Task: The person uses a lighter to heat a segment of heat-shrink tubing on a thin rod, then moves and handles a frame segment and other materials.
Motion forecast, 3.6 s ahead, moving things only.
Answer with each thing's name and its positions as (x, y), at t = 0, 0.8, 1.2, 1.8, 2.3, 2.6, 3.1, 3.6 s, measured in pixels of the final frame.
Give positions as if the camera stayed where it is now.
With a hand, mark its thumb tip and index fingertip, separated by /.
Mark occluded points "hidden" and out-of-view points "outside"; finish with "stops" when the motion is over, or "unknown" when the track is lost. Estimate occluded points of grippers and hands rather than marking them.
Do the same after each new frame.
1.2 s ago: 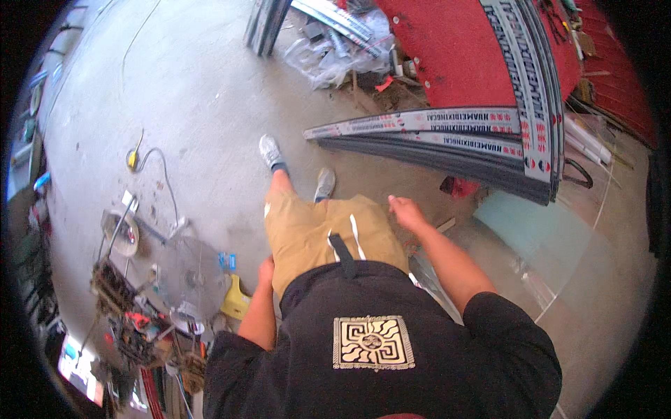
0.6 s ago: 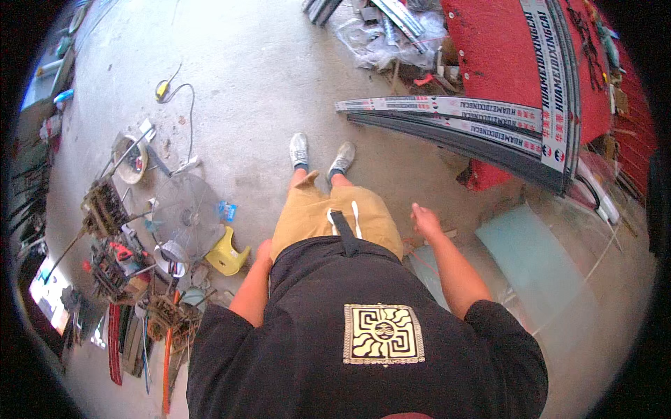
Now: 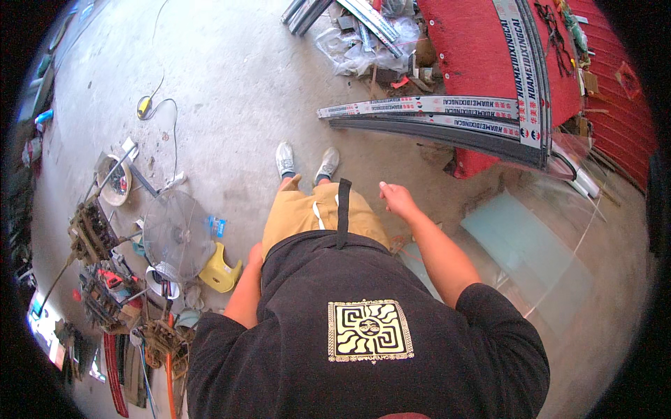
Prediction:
left hand: (271, 244)/(267, 246) (264, 242)/(260, 243) (265, 242)/(260, 243) (263, 241)/(259, 242) (260, 239)/(256, 239) (257, 236)/(253, 237) (253, 233)/(249, 233) (252, 232)/(249, 230)
right hand: (381, 184)/(382, 198) (378, 191)/(379, 205) (384, 196)/(385, 210) (380, 197)/(380, 211) (378, 197)/(379, 212) (377, 196)/(377, 210) (371, 193)/(371, 208) (370, 194)/(371, 208)

